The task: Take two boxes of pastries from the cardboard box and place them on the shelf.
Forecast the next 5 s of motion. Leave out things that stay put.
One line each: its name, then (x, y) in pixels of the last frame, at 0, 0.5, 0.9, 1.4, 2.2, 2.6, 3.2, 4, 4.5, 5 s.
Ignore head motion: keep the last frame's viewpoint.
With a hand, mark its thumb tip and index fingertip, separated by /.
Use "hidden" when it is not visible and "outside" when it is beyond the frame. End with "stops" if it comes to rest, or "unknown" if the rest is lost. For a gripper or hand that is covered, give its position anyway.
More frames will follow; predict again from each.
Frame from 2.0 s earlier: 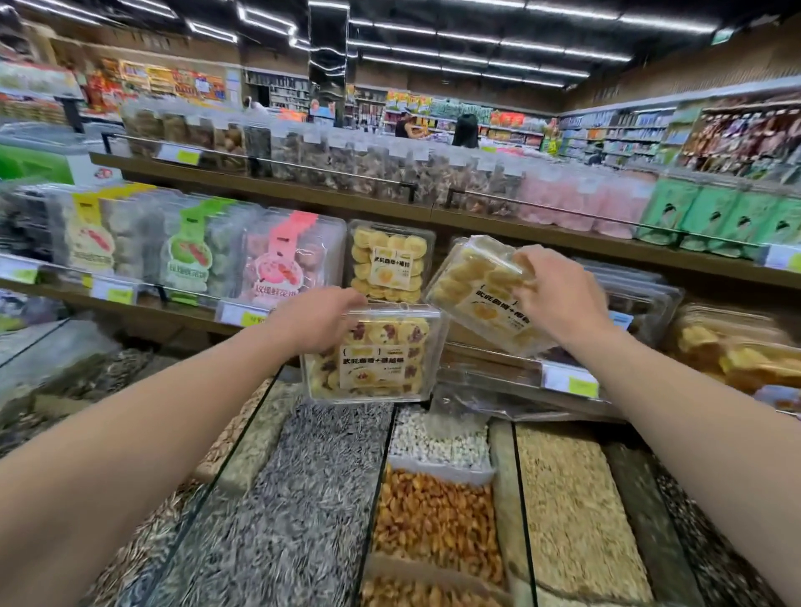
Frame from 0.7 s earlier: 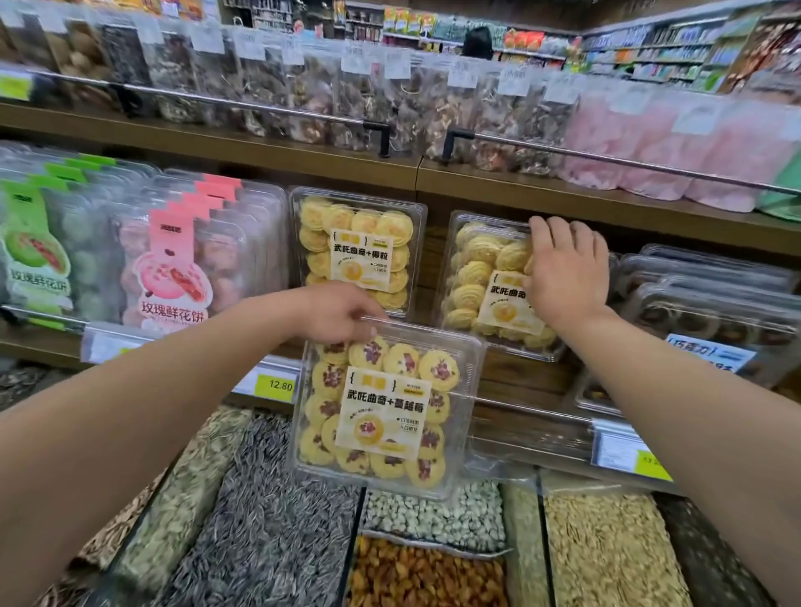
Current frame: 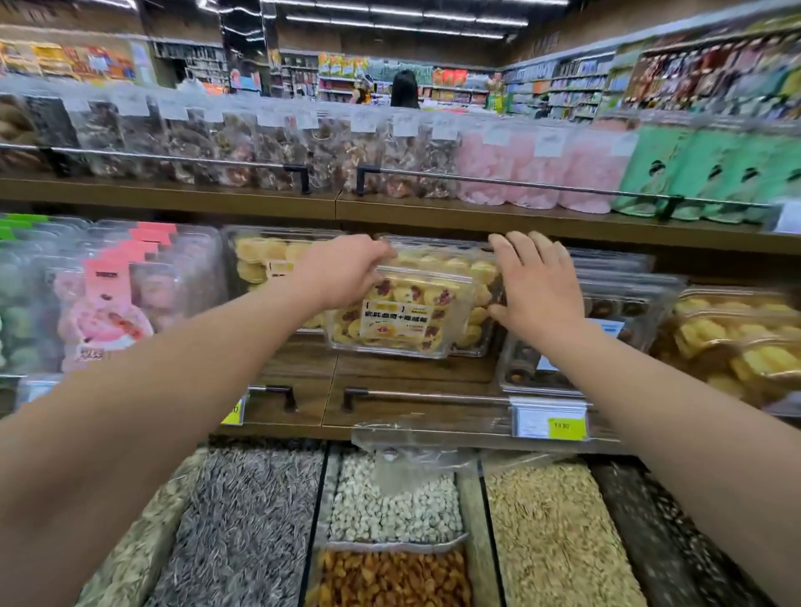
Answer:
clear box of cranberry cookies: (398, 312) (418, 314) (418, 315) (400, 314) stops
left hand: (382, 273)/(396, 251) (393, 273)/(410, 242) (386, 313)/(388, 262) (241, 580)/(244, 476) outside outside outside outside outside outside
right hand: (487, 303)/(496, 235) (485, 303)/(485, 241) (462, 338)/(473, 261) (366, 593)/(390, 464) outside outside outside outside outside outside

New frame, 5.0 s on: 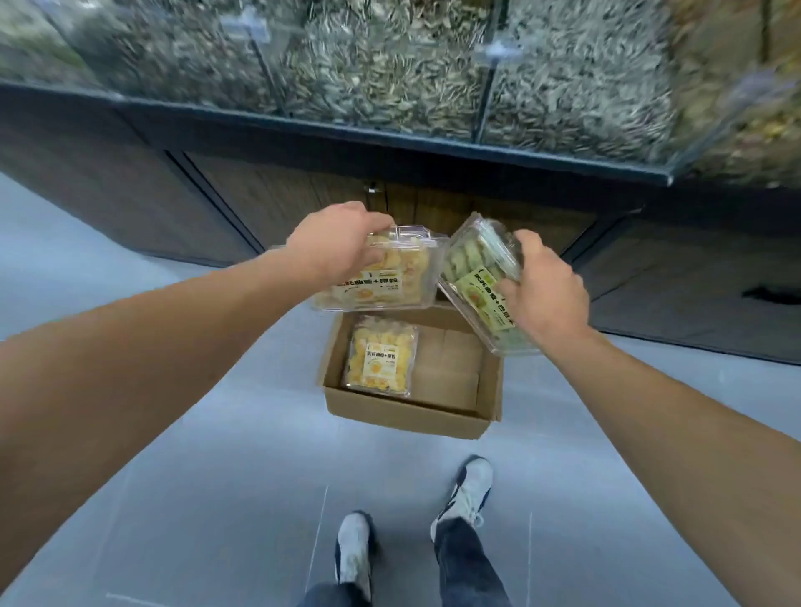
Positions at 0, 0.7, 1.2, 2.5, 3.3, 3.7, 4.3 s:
clear box of yellow cookies: (373, 272) hidden hidden outside outside outside outside
clear box of green cookies: (492, 285) hidden hidden hidden outside outside outside

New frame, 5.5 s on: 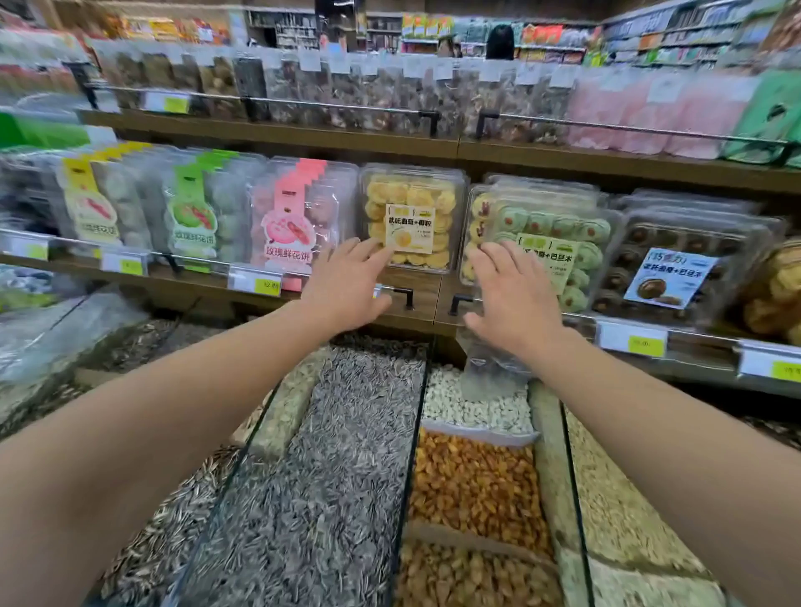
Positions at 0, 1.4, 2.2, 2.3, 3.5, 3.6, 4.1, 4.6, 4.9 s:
left hand: (389, 297)/(390, 243) outside outside outside outside outside outside outside outside
right hand: (461, 311)/(470, 245) outside outside outside outside outside outside outside outside

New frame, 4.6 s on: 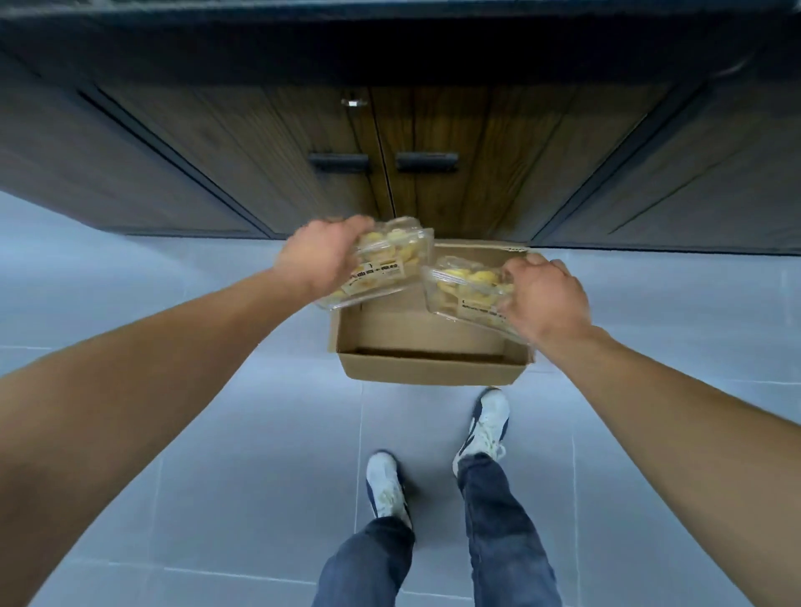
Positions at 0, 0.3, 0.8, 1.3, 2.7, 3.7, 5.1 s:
clear box of yellow cookies: (482, 298) (599, 265) hidden hidden hidden hidden hidden
clear box of yellow cookies: (373, 264) (289, 174) hidden hidden hidden hidden hidden
left hand: (354, 256)/(369, 223) (241, 140)/(280, 44) unknown
right hand: (507, 300)/(506, 275) (653, 259)/(667, 173) unknown

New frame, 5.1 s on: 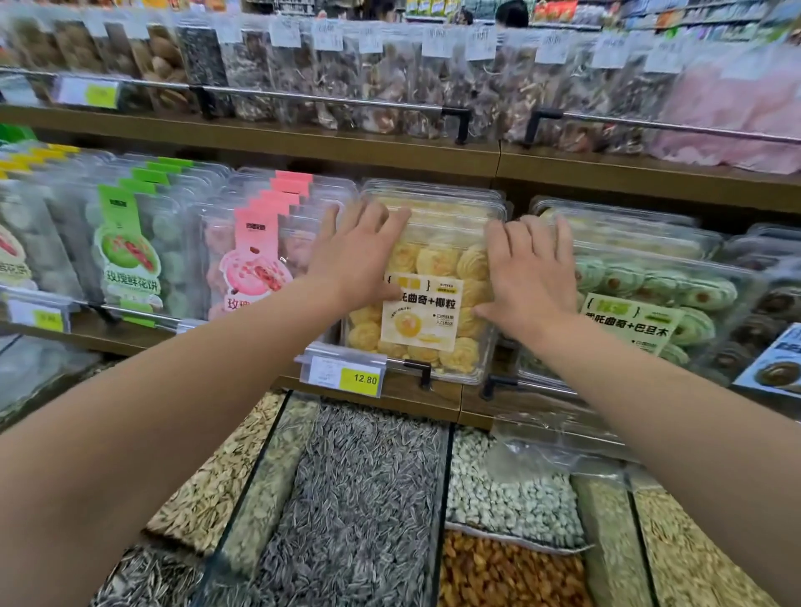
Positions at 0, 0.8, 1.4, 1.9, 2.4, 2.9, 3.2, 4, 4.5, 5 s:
clear box of green cookies: (630, 328) (630, 328) (630, 328) (616, 327) (598, 320) (597, 319) (614, 322) (595, 320) (595, 318) (594, 312)
clear box of yellow cookies: (422, 304) (419, 290) (415, 291) (412, 287) stops
left hand: (403, 293)/(402, 209) (419, 271)/(418, 180) (424, 273)/(436, 191) (458, 274)/(471, 191) (573, 278)/(585, 230) (575, 293)/(591, 221) (590, 297)/(611, 203) (584, 297)/(589, 202) (562, 320)/(596, 231) (593, 304)/(613, 219)
right hand: (469, 312)/(495, 225) (456, 272)/(496, 195) (456, 268)/(497, 197) (542, 294)/(577, 207) (655, 322)/(681, 264) (654, 305)/(673, 229) (671, 304)/(695, 219) (650, 295)/(673, 208) (634, 323)/(652, 231) (636, 314)/(671, 214)

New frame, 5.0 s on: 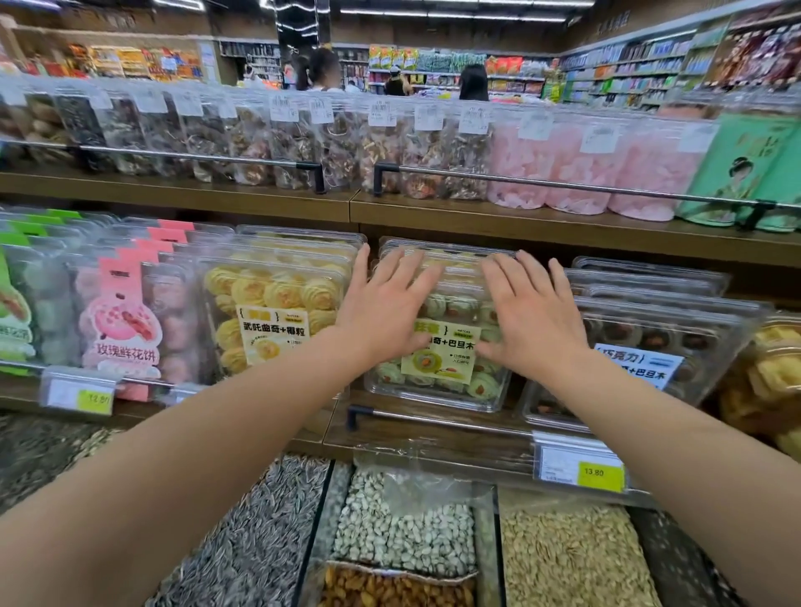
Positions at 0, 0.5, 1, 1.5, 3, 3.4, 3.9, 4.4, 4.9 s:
clear box of chocolate cookies: (632, 363) (632, 363) (620, 375) (634, 380) (647, 382) (656, 377) stops
left hand: (434, 335)/(441, 258) (574, 382)/(590, 304) (624, 355)/(626, 266) (641, 353)/(644, 283) (647, 355)/(654, 262) (631, 368)/(651, 302) (627, 364)/(650, 294) (690, 386)/(710, 308) outside
right hand: (468, 344)/(484, 253) (652, 390)/(689, 304) (686, 362)/(729, 272) (689, 363)/(725, 284) (704, 337)/(722, 268) (703, 372)/(730, 305) (698, 372)/(727, 305) (788, 415)/outside outside

